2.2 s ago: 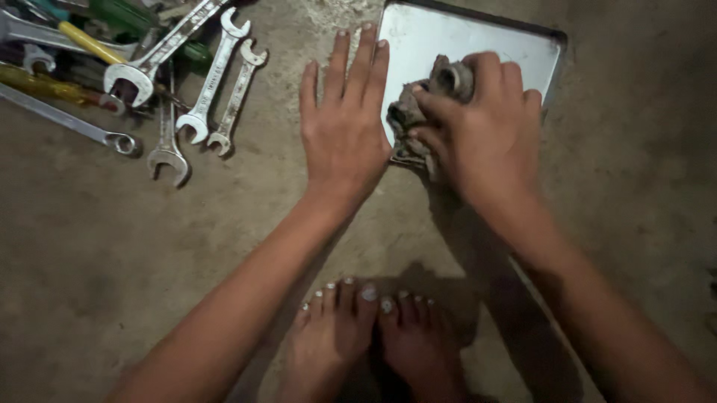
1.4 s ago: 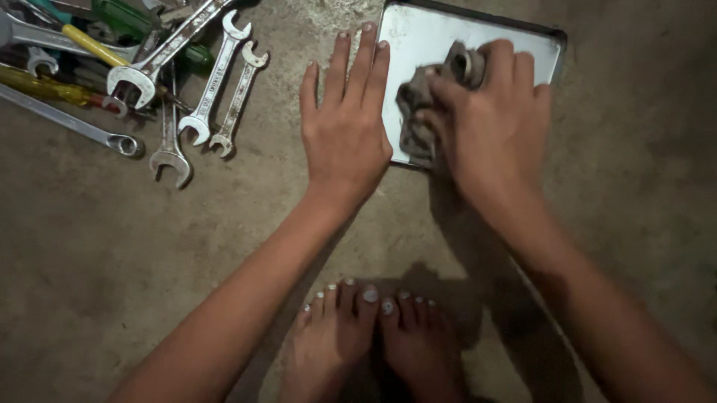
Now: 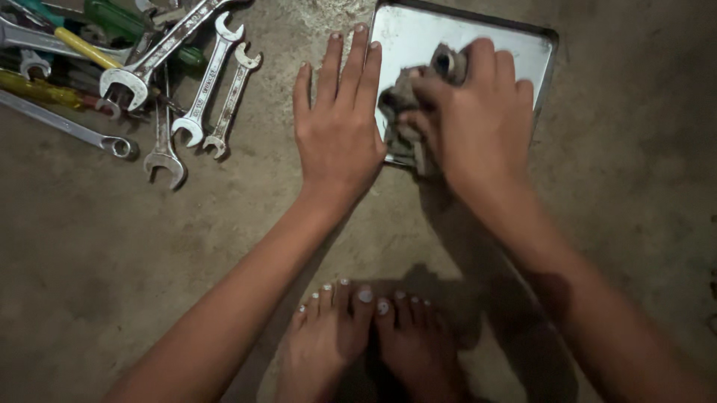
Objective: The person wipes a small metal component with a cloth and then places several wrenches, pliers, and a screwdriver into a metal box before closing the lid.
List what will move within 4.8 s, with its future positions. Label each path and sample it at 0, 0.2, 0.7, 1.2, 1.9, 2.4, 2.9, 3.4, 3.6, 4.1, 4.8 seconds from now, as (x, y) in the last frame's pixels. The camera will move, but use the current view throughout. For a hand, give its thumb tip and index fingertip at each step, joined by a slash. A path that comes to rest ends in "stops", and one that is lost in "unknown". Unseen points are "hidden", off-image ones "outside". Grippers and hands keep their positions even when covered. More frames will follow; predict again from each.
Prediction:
crumpled grey-brown cloth: (429, 107) (430, 67) (431, 107) (434, 116) (434, 117) (428, 74) (428, 74) (432, 112) (428, 64) (456, 85) (443, 91)
right hand: (408, 121)/(418, 80) (412, 64)/(429, 21) (413, 117)/(428, 75) (415, 132)/(433, 86) (414, 132)/(427, 88) (410, 76)/(429, 29) (410, 71)/(429, 34) (415, 125)/(425, 83) (405, 63)/(422, 23) (438, 87)/(457, 43) (426, 92)/(444, 51)

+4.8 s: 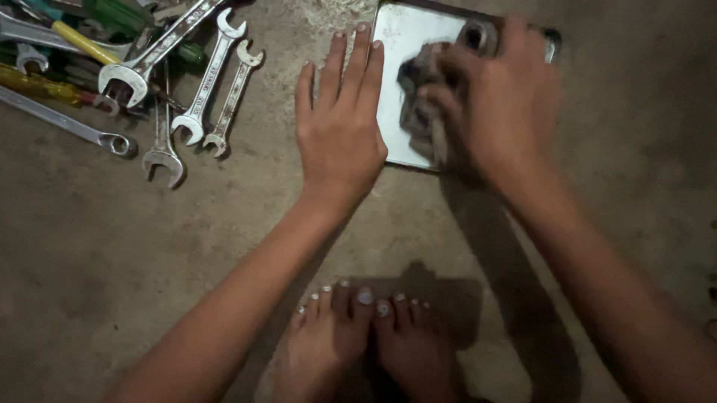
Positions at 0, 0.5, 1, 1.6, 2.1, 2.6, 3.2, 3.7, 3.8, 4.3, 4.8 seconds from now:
crumpled grey-brown cloth: (446, 92) (441, 124) (439, 97) (438, 71) (440, 82) (431, 126) (431, 125) (433, 80) (429, 112) (434, 70) (434, 107)
right hand: (429, 93)/(447, 52) (423, 137)/(437, 97) (420, 96)/(433, 49) (420, 66)/(444, 22) (427, 79)/(452, 42) (411, 135)/(430, 93) (413, 137)/(429, 93) (420, 87)/(431, 44) (412, 126)/(421, 78) (423, 68)/(428, 28) (419, 108)/(431, 63)

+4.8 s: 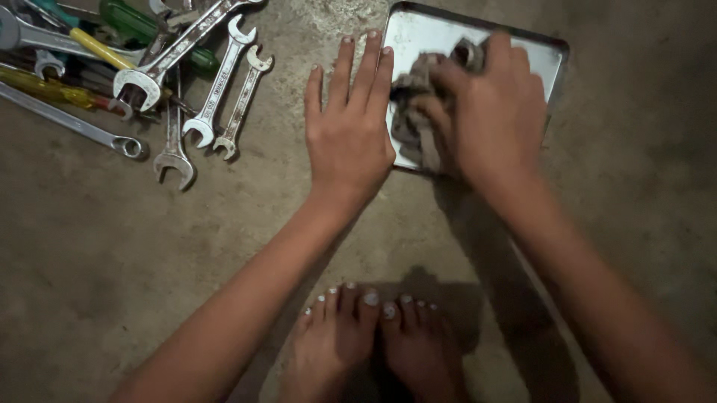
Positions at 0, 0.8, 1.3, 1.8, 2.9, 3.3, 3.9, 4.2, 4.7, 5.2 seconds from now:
crumpled grey-brown cloth: (437, 105) (436, 71) (439, 105) (437, 118) (434, 77) (432, 127) (430, 116) (437, 111) (439, 121) (437, 76)
right hand: (422, 107)/(434, 64) (423, 71)/(438, 45) (428, 111)/(441, 77) (422, 129)/(437, 91) (420, 76)/(435, 42) (417, 143)/(426, 102) (418, 127)/(427, 82) (421, 117)/(431, 76) (423, 137)/(433, 93) (422, 72)/(437, 33)

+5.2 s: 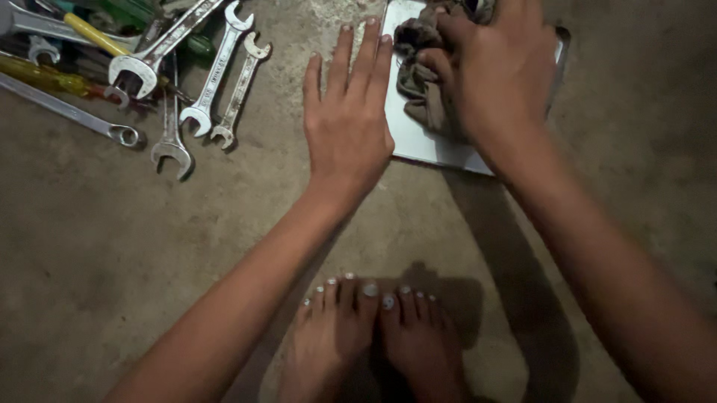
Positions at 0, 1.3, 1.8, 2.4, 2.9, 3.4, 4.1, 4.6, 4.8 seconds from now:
crumpled grey-brown cloth: (443, 67) (443, 70) (443, 69) (442, 69) (443, 71) (449, 88) (450, 111) (429, 96) (441, 110)
right hand: (428, 63)/(444, 23) (426, 63)/(448, 22) (428, 61)/(449, 20) (427, 62)/(450, 23) (429, 61)/(450, 25) (432, 92)/(453, 46) (421, 136)/(442, 79) (396, 130)/(406, 73) (418, 137)/(424, 93)

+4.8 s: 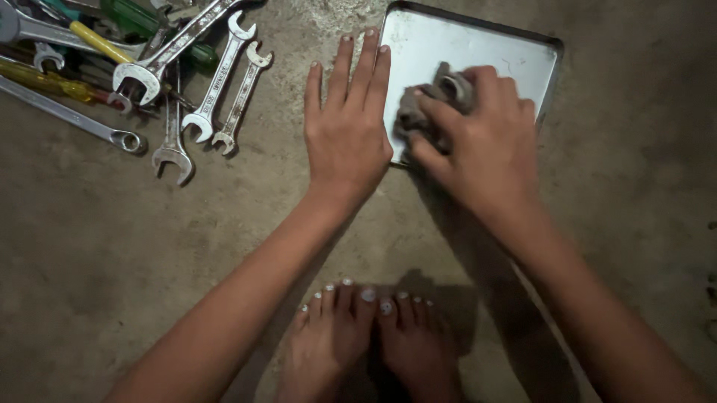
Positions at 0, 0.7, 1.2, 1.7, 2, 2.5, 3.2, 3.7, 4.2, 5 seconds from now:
crumpled grey-brown cloth: (443, 118) (444, 112) (442, 94) (479, 98) (435, 98) (452, 81) (445, 87) (475, 96) (443, 124) (479, 124)
right hand: (421, 144)/(426, 100) (420, 138)/(423, 94) (402, 110)/(418, 62) (451, 103)/(463, 64) (403, 113)/(408, 73) (433, 77)/(446, 41) (428, 72)/(444, 42) (453, 106)/(463, 69) (421, 144)/(419, 105) (460, 140)/(468, 108)

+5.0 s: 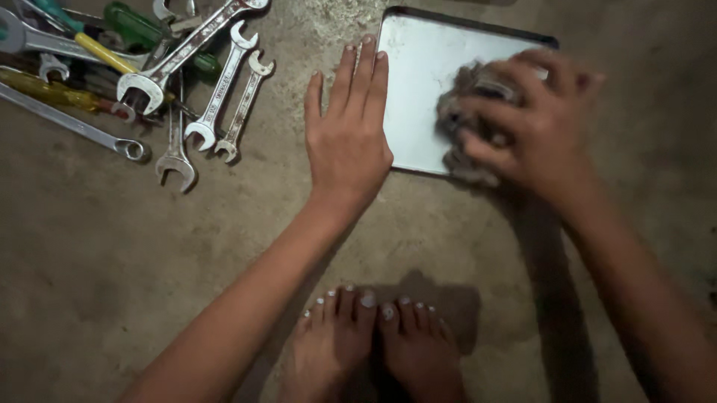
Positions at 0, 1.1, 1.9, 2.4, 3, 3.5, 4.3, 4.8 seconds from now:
crumpled grey-brown cloth: (484, 123) (428, 94) (434, 123) (425, 93) (437, 96) (459, 111) outside outside
left hand: (365, 112)/(378, 56) (369, 106)/(370, 62) (363, 115)/(376, 54) (376, 109)/(376, 70) (362, 111)/(376, 54) (371, 111)/(380, 50) (636, 20)/outside outside
right hand: (465, 139)/(472, 108) (395, 112)/(417, 70) (419, 143)/(430, 105) (403, 111)/(425, 75) (412, 97)/(445, 55) (438, 102)/(462, 68) outside outside

